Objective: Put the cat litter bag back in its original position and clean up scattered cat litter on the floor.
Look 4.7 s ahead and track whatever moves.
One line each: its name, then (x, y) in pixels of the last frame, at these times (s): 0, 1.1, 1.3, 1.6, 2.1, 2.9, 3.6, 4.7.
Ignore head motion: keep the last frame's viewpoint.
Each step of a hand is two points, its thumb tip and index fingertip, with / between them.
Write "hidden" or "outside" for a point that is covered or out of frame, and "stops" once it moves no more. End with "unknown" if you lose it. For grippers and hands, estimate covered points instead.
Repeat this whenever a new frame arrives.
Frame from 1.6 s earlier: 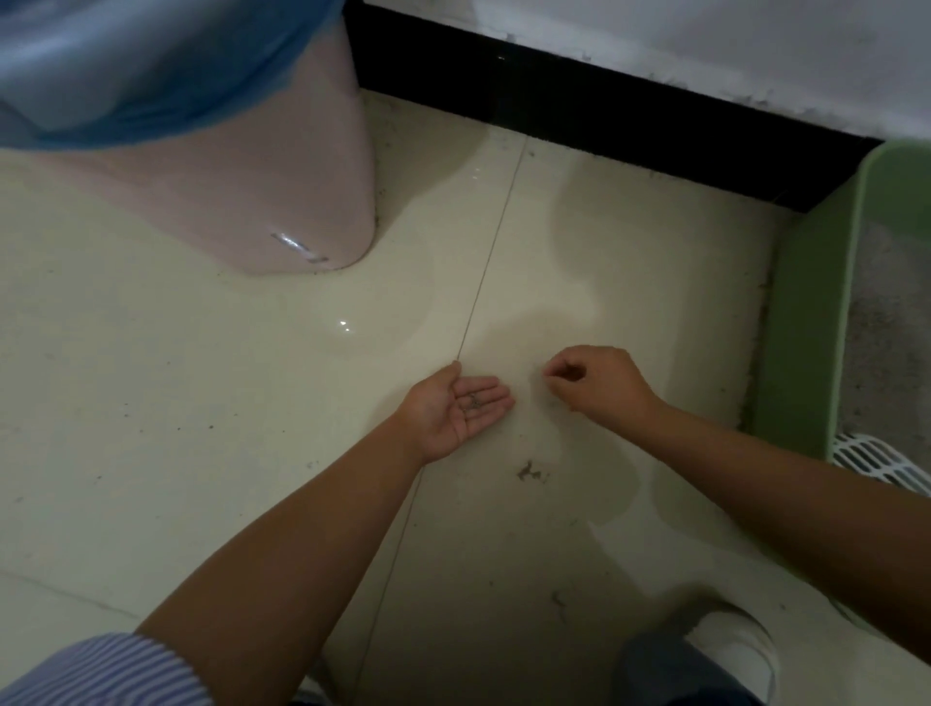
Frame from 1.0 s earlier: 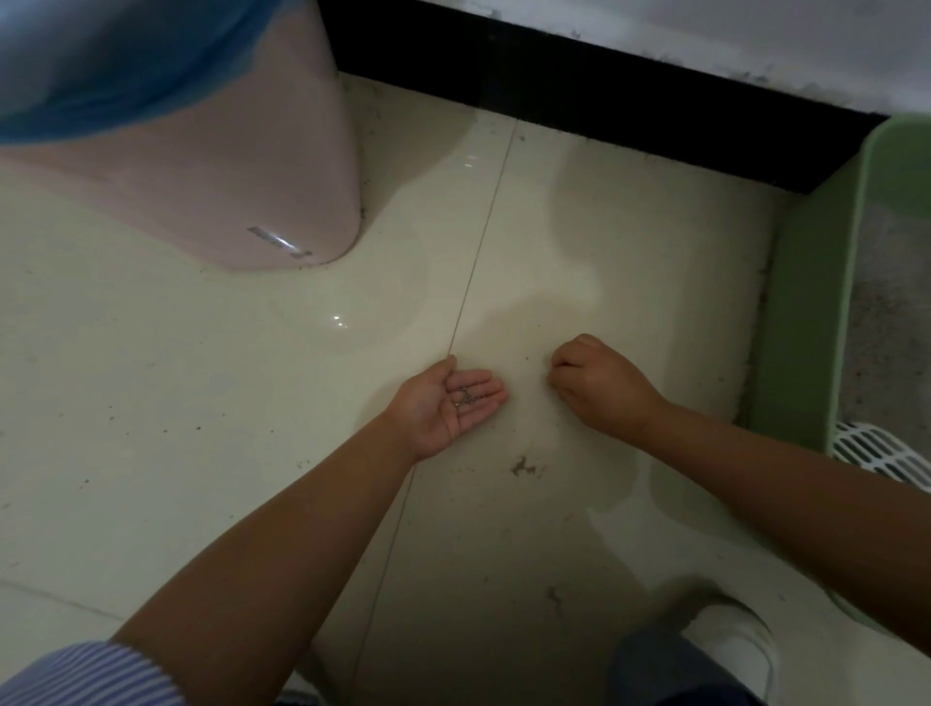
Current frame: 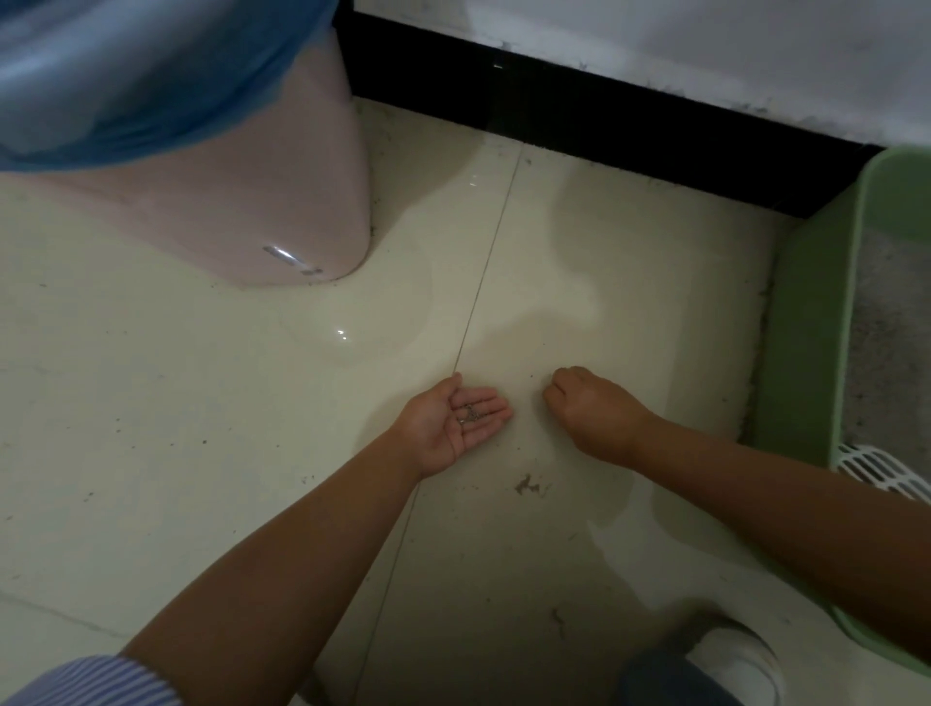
right hand: (581, 415)/(578, 427) (577, 418)/(578, 417) (591, 419)/(593, 430) (581, 401)/(584, 418) (527, 373)/(520, 369) (550, 390)/(551, 388) (572, 410)/(560, 405) (599, 432)/(595, 425)

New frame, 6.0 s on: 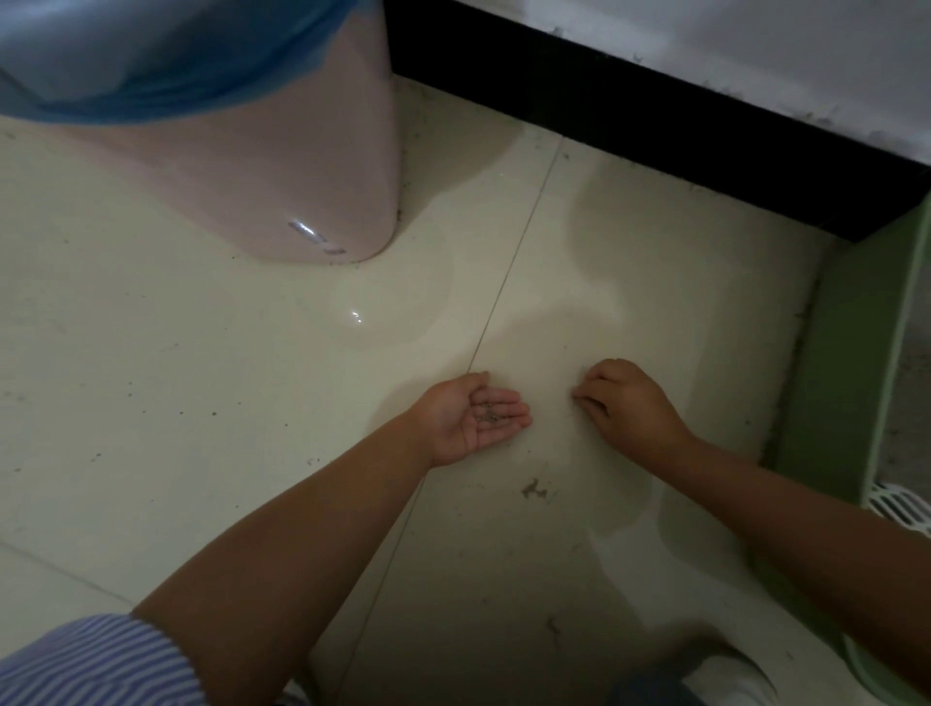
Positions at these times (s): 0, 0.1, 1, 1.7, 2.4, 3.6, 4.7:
small clump of gray cat litter: (490, 416) (492, 418) (488, 416) (490, 414) (488, 416) (515, 287) hidden
left hand: (490, 383)/(519, 408) (490, 383)/(519, 408) (487, 386)/(516, 411) (489, 383)/(519, 410) (488, 385)/(517, 411) (507, 247)/(560, 268) outside
right hand: (577, 398)/(581, 409) (578, 398)/(582, 404) (584, 398)/(582, 391) (589, 400)/(594, 408) (595, 419)/(594, 409) (622, 243)/(608, 234) outside

